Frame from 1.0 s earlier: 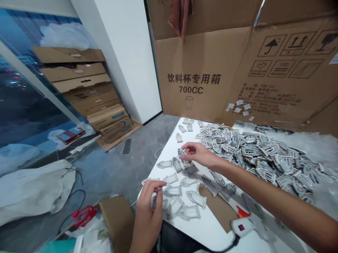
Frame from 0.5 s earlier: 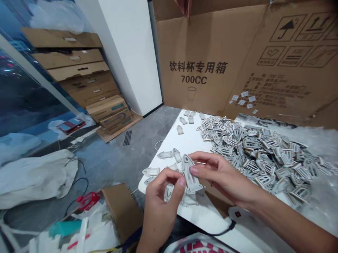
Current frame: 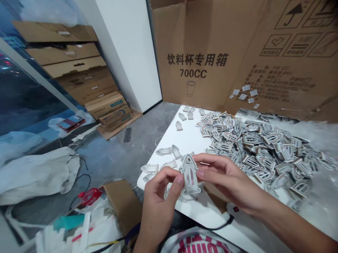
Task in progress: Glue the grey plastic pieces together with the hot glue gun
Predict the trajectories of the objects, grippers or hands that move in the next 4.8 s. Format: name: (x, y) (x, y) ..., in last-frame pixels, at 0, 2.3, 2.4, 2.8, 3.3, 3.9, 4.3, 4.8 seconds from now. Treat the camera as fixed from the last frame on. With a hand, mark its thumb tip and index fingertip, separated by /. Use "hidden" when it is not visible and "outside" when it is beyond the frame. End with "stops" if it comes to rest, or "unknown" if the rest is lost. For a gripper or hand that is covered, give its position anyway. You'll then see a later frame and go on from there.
grey arch-shaped plastic piece: (190, 176) (173, 163) (173, 163) (178, 166) (181, 166) (180, 166) (176, 163) (172, 163)
left hand: (183, 175)/(184, 186) (169, 166)/(170, 173) (169, 167)/(171, 174) (175, 169)/(174, 177) (178, 170)/(179, 177) (178, 170)/(179, 177) (175, 169)/(175, 175) (171, 169)/(172, 176)

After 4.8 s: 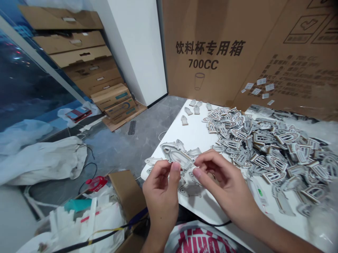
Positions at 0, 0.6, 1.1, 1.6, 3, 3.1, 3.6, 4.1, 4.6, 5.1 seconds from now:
grey arch-shaped plastic piece: (178, 157) (179, 158) (179, 158) (172, 156) (197, 131) (197, 130) (198, 126) stops
grey arch-shaped plastic piece: (167, 145) (167, 145) (167, 145) (167, 145) (167, 145) (167, 145) (167, 145) (168, 144) (170, 144) (175, 144)
left hand: (177, 163)/(177, 171) (178, 163)/(176, 171) (177, 164)/(175, 171) (170, 162)/(169, 170) (172, 164)/(174, 171) (168, 164)/(169, 169) (161, 153)/(160, 147) (170, 150)/(167, 143) (176, 152)/(171, 143) (178, 150)/(173, 144)
right hand: (195, 169)/(195, 169) (188, 172)/(193, 182) (200, 162)/(201, 171) (189, 200)/(201, 209) (197, 129)/(199, 134) (196, 127)/(199, 129) (197, 129)/(197, 129) (181, 140)/(180, 141) (180, 141)/(182, 146) (181, 149)/(182, 156)

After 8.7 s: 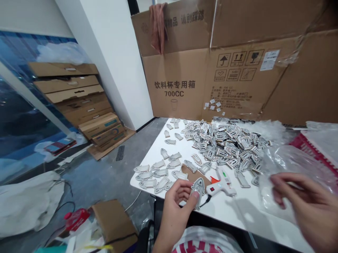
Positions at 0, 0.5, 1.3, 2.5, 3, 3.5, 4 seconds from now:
grey arch-shaped plastic piece: (198, 191) (194, 187) (196, 185) (250, 197) stops
left hand: (201, 192)/(194, 189) (194, 189)/(191, 186) (194, 188)/(191, 184) (222, 205)/(222, 205) (216, 205)/(217, 207) (212, 173)/(213, 178) (211, 154)/(211, 152)
right hand: (272, 179)/(273, 180) (203, 191)/(199, 191) (196, 184)/(198, 178) (249, 194)/(247, 191) (293, 182)/(297, 190) (290, 185)/(288, 186) (290, 186)/(290, 188)

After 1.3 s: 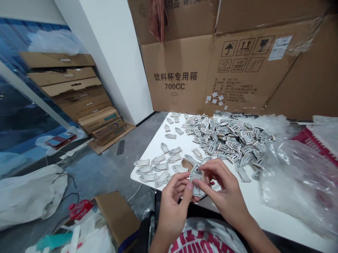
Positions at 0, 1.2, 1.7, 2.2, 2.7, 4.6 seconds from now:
grey arch-shaped plastic piece: (196, 180) (250, 191) stops
left hand: (195, 183)/(191, 178) (222, 199)/(222, 199) (217, 198)/(217, 201) (213, 167)/(213, 172) (211, 148)/(211, 146) (207, 173)/(199, 176)
right hand: (197, 179)/(199, 172) (249, 188)/(247, 185) (294, 176)/(297, 184) (290, 179)/(288, 180) (290, 180)/(290, 182) (259, 182)/(255, 170)

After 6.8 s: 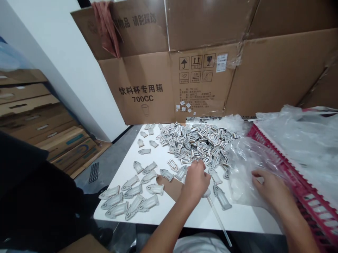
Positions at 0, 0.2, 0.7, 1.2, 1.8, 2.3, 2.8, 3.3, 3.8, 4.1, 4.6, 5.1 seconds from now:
grey arch-shaped plastic piece: hidden hidden (198, 168) (209, 178) stops
grey arch-shaped plastic piece: hidden hidden hidden hidden (179, 161) (171, 180) (169, 196) (167, 203) stops
left hand: (203, 175)/(207, 171) (207, 177)/(210, 174) (209, 180)/(210, 176) (189, 161)/(186, 156) (182, 157)/(183, 160) (172, 182)/(171, 186) (175, 200)/(172, 202) (174, 205)/(172, 206) (173, 208)/(172, 209) (172, 209)/(172, 207) (170, 208)/(172, 209) (170, 206)/(167, 207)
right hand: (253, 177)/(250, 174) (253, 175)/(252, 172) (253, 172)/(251, 172) (254, 170)/(253, 171) (257, 167)/(259, 167) (256, 167)/(259, 168) (182, 202)/(181, 198) (181, 197)/(178, 188) (182, 218)/(168, 218) (183, 219)/(169, 221) (186, 221)/(171, 219) (184, 217)/(174, 211)

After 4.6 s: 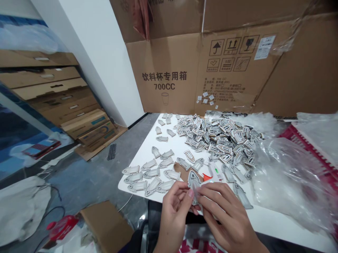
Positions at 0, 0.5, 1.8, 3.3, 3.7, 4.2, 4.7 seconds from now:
grey arch-shaped plastic piece: (194, 186) (192, 186) (180, 144) stops
grey arch-shaped plastic piece: hidden hidden hidden (198, 167) (200, 169) (199, 172) (193, 174)
left hand: (197, 191)/(195, 192) (194, 190)/(188, 190) (178, 141)/(178, 142) (191, 169)/(184, 171) (191, 173)/(189, 176) (185, 178)/(189, 180) (187, 185)/(199, 181)
right hand: (208, 206)/(195, 201) (207, 203)/(198, 195) (222, 187)/(215, 186) (206, 172)/(201, 166) (210, 170)/(202, 157) (207, 176)/(202, 161) (198, 180)/(199, 167)

